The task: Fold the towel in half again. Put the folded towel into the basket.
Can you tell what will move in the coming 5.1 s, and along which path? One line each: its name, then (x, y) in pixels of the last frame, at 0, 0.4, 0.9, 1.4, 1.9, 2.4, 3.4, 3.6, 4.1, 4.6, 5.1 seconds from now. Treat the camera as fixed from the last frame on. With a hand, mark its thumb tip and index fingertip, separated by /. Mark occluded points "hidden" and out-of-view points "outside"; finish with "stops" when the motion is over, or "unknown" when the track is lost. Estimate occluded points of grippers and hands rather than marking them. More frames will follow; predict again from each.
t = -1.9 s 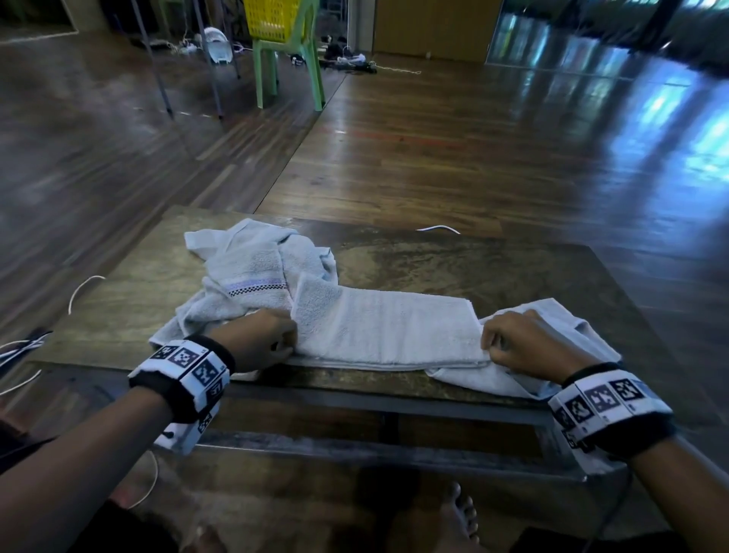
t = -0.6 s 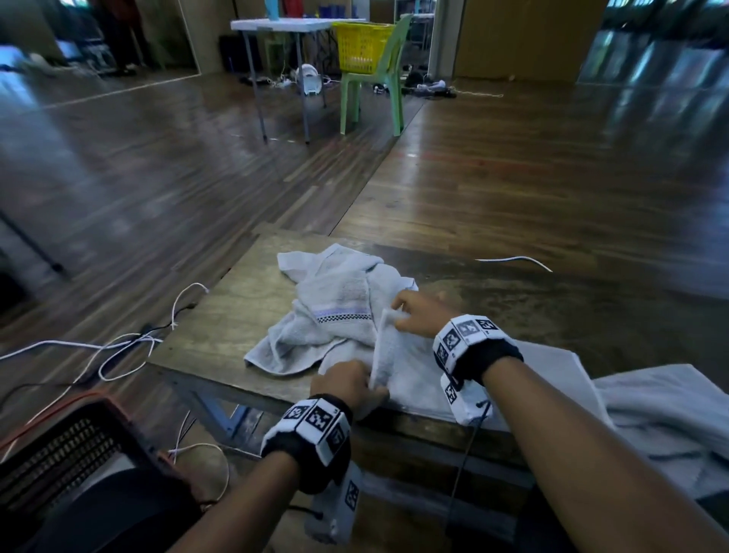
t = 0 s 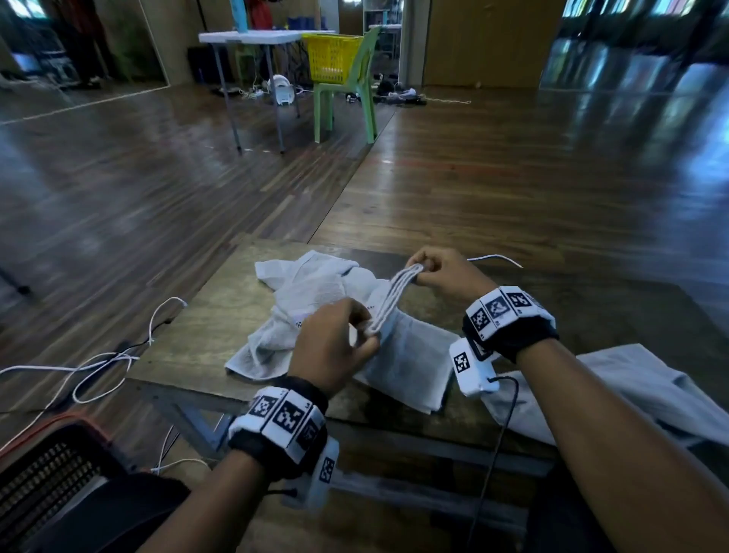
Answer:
white towel with checkered stripe: (401, 342) (402, 340) (410, 344) (416, 352) (443, 393) (439, 391) (438, 386) stops
left hand: (374, 337)/(367, 323) (428, 397)/(420, 388) (424, 379)/(418, 368) (391, 349)/(408, 331) (422, 374)/(410, 377) (396, 346)/(401, 351) (392, 340)/(395, 344) (390, 335)/(393, 339) (414, 346)/(415, 343) (420, 362)/(403, 332) (391, 366)/(381, 361)
right hand: (410, 279)/(407, 274) (443, 316)/(441, 323) (448, 333)/(454, 330) (453, 380)/(435, 381) (472, 358)/(457, 349) (462, 350)/(459, 342) (469, 345)/(469, 345) (468, 337)/(472, 338) (459, 345)/(459, 339) (443, 367)/(457, 336) (469, 366)/(486, 385)

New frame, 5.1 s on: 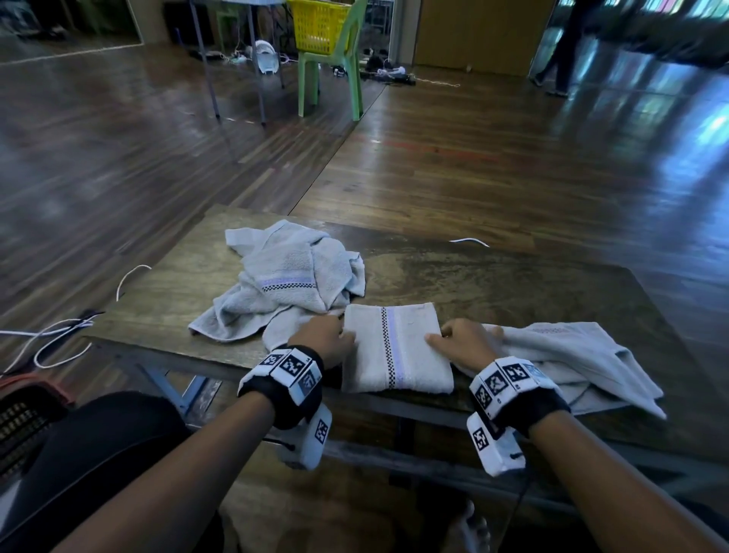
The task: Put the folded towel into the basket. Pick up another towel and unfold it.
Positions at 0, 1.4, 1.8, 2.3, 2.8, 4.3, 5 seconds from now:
white towel with checkered stripe: (395, 348) (207, 337) outside outside (29, 480) (29, 481) hidden
left hand: (352, 331)/(344, 327) (78, 348)/(83, 358) outside outside outside (11, 510)/outside outside
right hand: (426, 332)/(440, 350) (253, 302)/(251, 298) outside (4, 480)/(19, 483) (40, 447)/(45, 457) (40, 476)/(48, 459) outside/(38, 363)

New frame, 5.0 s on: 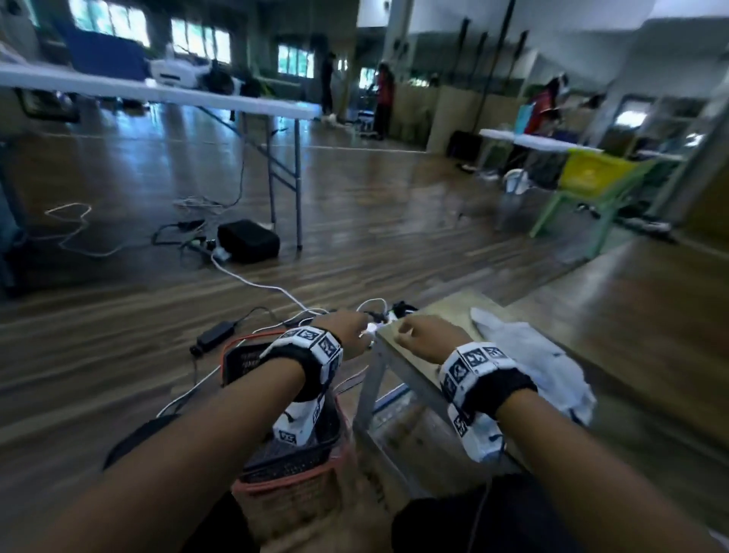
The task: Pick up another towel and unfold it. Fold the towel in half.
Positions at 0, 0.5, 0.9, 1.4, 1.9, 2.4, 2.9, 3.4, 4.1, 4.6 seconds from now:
white towel with checkered stripe: (538, 359) (538, 359) (538, 359) (518, 378) (553, 361) (657, 318) outside outside outside (586, 483)
left hand: (373, 335)/(368, 331) (517, 367)/(506, 357) (504, 373)/(496, 368) (522, 348)/(519, 343) (537, 321)/(540, 323) (641, 168)/(617, 170) outside (711, 72)/(722, 76) outside (525, 358)/(516, 358)
right hand: (393, 336)/(399, 339) (586, 410)/(588, 417) (552, 407)/(551, 406) (543, 358)/(545, 349) (633, 343)/(641, 349) outside unknown

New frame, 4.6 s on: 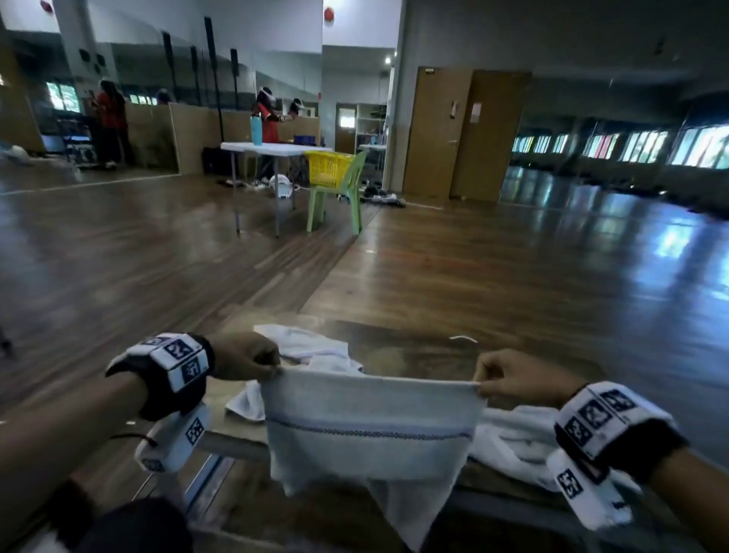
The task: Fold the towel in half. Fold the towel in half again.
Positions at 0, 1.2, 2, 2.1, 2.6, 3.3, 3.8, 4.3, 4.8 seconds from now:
white towel with checkered stripe: (374, 439) (357, 436) (372, 437) (371, 431) (389, 335) (376, 421) (373, 414) (374, 409) (382, 355)
left hand: (277, 369)/(270, 373) (314, 364)/(311, 359) (274, 364)/(276, 359) (281, 349)/(283, 342) (281, 310)/(283, 303) (302, 378)/(302, 377) (316, 370)/(314, 367) (317, 360)/(317, 356) (310, 371)/(311, 363)
right hand: (479, 392)/(481, 393) (440, 403)/(437, 402) (485, 379)/(473, 379) (484, 365)/(473, 370) (504, 325)/(495, 323) (454, 401)/(447, 399) (440, 399)/(436, 394) (443, 397)/(442, 394) (468, 385)/(466, 376)

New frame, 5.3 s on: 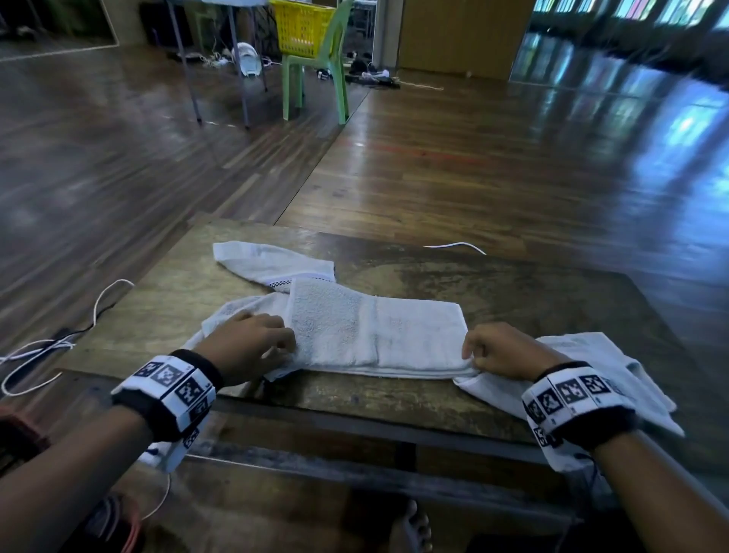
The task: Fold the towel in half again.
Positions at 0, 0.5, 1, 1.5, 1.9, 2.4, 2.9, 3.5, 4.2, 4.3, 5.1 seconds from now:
white towel with checkered stripe: (378, 334) (373, 331) (370, 331) (332, 323) (382, 329) (388, 337) (390, 346) (405, 380) (403, 376) (403, 375) (396, 375)
left hand: (284, 364)/(287, 357) (284, 347)/(276, 347) (294, 341)/(275, 349) (276, 287)/(268, 278) (371, 355)/(372, 346) (416, 397)/(411, 386) (373, 334)/(379, 324) (368, 341)/(365, 334) (350, 334)/(351, 338) (350, 335)/(353, 330) (372, 367)/(355, 336)
right hand: (474, 364)/(464, 360) (433, 319)/(421, 327) (301, 291)/(297, 283) (332, 241)/(330, 237) (401, 287)/(400, 289) (432, 325)/(433, 325) (424, 365)/(404, 377) (419, 333)/(410, 320) (412, 319)/(411, 319) (411, 318)/(410, 316) (416, 339)/(423, 314)

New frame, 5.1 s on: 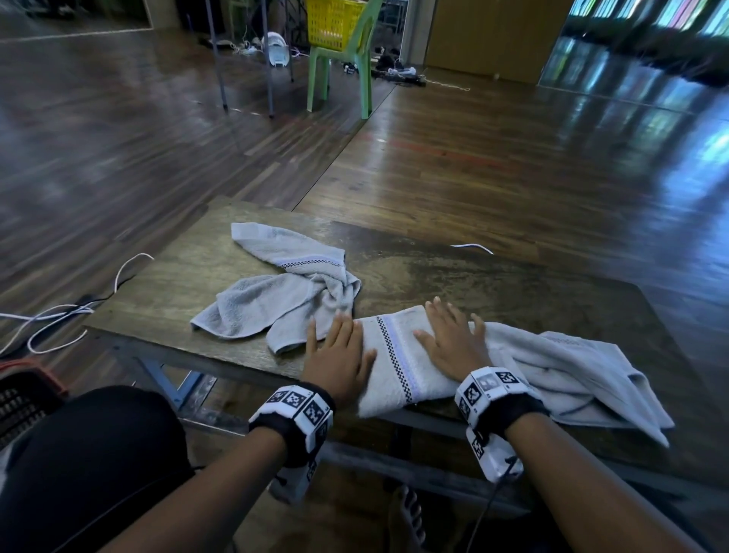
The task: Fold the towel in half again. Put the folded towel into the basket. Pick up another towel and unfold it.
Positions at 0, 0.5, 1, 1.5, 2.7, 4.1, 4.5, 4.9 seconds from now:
white towel with checkered stripe: (396, 359) (396, 364) (349, 358) (24, 394) (34, 460) (64, 459) (64, 459) hidden
left hand: (373, 348)/(359, 320) (359, 364)/(352, 369) (280, 373)/(277, 391) outside outside outside outside (50, 338)/(49, 330)
right hand: (418, 328)/(427, 305) (422, 354)/(440, 370) (391, 367)/(385, 366) outside (15, 430)/(18, 440) (23, 475)/(38, 465) outside (156, 331)/(192, 325)

